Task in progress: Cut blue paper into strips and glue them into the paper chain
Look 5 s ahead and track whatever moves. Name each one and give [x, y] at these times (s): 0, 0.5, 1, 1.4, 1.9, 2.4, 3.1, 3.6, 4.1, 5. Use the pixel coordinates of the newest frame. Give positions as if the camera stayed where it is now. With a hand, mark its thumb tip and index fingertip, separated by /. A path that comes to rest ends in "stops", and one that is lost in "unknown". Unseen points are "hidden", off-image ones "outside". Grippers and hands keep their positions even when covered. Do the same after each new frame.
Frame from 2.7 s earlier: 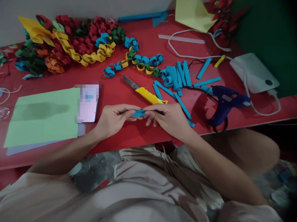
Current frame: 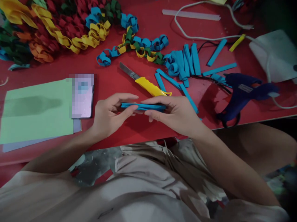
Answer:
dark blue glue gun: [244, 91] [244, 91] [244, 91] [244, 91] [244, 91] [244, 91] [244, 91] [203, 110] [163, 129] [184, 122]
left hand: [139, 107]/[136, 99] [136, 106]/[141, 103] [139, 107]/[137, 103] [136, 107]/[140, 105] [135, 120]/[140, 115] [130, 122]/[137, 114] [135, 116]/[139, 114] stops
right hand: [145, 113]/[141, 105] [151, 106]/[143, 103] [148, 106]/[142, 100] [149, 108]/[139, 110] [153, 112]/[145, 109] [166, 119]/[163, 110] [240, 105]/[255, 105] unknown

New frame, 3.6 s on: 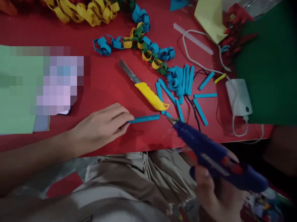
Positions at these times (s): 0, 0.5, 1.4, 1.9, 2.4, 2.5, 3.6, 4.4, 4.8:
folded blue paper strip: [143, 119] [142, 119] [142, 119] [143, 122] [144, 125] [145, 124] [143, 125] [140, 127] [140, 126]
dark blue glue gun: [195, 132] [159, 145] [179, 141] [220, 124] [215, 118] stops
left hand: [128, 124]/[134, 122] [127, 124]/[135, 122] [128, 123]/[134, 122] [126, 124]/[135, 121] [126, 126]/[133, 123] [126, 125]/[133, 123] [128, 133]/[133, 126] [61, 132]/[45, 112] [61, 136]/[46, 111]

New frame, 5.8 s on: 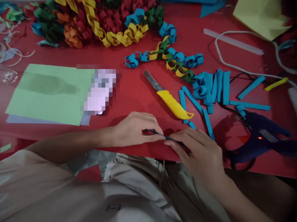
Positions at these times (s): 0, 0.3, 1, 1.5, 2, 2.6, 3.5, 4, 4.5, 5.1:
folded blue paper strip: [165, 137] [167, 130] [168, 118] [167, 123] [164, 118] [201, 95] stops
dark blue glue gun: [265, 137] [265, 137] [265, 137] [265, 137] [265, 137] [265, 137] outside outside outside outside
left hand: [164, 138]/[163, 138] [160, 130]/[166, 132] [153, 111]/[155, 113] [155, 117]/[160, 116] [152, 114]/[155, 108] [157, 124]/[163, 124] [169, 123]/[175, 120] [174, 130]/[180, 122] [255, 134]/[266, 128] [185, 126]/[198, 125]
right hand: [168, 140]/[171, 141] [184, 136]/[174, 134] [224, 125]/[226, 120] [194, 132]/[191, 130] [197, 136]/[192, 127] [197, 136]/[199, 132] outside/[296, 144] outside outside [212, 142]/[214, 136]

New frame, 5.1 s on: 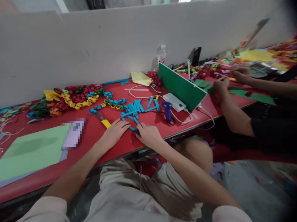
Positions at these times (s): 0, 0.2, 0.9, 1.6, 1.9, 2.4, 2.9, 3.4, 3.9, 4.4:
yellow utility knife: [106, 123] [106, 123] [109, 126] [136, 100] [145, 96] [147, 98] stops
folded blue paper strip: hidden hidden hidden [175, 90] [170, 90] [151, 103] [141, 112] [135, 114] [133, 111] [124, 119]
blue, yellow and green paper chain: [108, 102] [108, 102] [108, 102] [108, 102] [108, 102] [108, 102] [108, 106] [107, 110] stops
left hand: [124, 129]/[131, 127] [124, 128]/[129, 127] [112, 124]/[112, 119] [142, 117]/[142, 116] [153, 101]/[153, 99] [107, 113]/[105, 109] [103, 120]/[100, 114] [94, 125]/[95, 122] [123, 119]/[125, 115] [113, 124]/[117, 123]
right hand: [138, 131]/[141, 129] [138, 122]/[140, 123] [134, 115]/[134, 115] [166, 97]/[163, 96] [165, 99]/[162, 97] [148, 109]/[148, 107] [139, 119]/[140, 117] [133, 116]/[135, 111] [129, 113]/[131, 116] [121, 122]/[124, 120]

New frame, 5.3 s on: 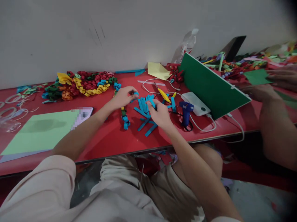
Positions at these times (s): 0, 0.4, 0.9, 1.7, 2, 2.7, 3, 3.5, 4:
folded blue paper strip: [152, 102] [149, 111] [141, 123] [153, 118] [143, 122] [142, 123] [144, 127] [138, 125] [133, 123]
left hand: [139, 95]/[137, 94] [128, 104]/[130, 104] [134, 128]/[142, 127] [144, 127]/[150, 126] [141, 120]/[143, 119] [143, 125]/[143, 133] [146, 127]/[145, 135] [130, 117]/[135, 112] [130, 129]/[134, 121]
right hand: [148, 103]/[147, 106] [144, 110]/[149, 116] [140, 123]/[138, 123] [156, 114]/[158, 115] [148, 121]/[148, 120] [149, 122]/[147, 125] [144, 134]/[141, 126] [154, 117]/[150, 113] [142, 123]/[140, 124]

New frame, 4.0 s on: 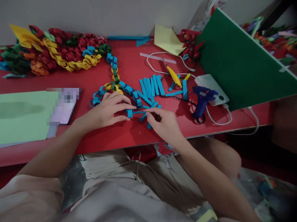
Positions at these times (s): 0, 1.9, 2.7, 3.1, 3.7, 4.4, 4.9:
dark blue glue gun: [203, 98] [203, 98] [239, 87] [174, 113] [172, 114] stops
folded blue paper strip: [135, 113] [128, 102] [131, 105] stops
left hand: [130, 120]/[135, 109] [128, 103]/[127, 92] [132, 107]/[131, 95] [133, 110]/[126, 96] [133, 111]/[126, 98] stops
right hand: [147, 114]/[143, 114] [215, 85]/[228, 79] [231, 96]/[202, 99] [168, 123]/[161, 116] [167, 125]/[160, 109] [166, 126]/[159, 118] [165, 125]/[158, 120]

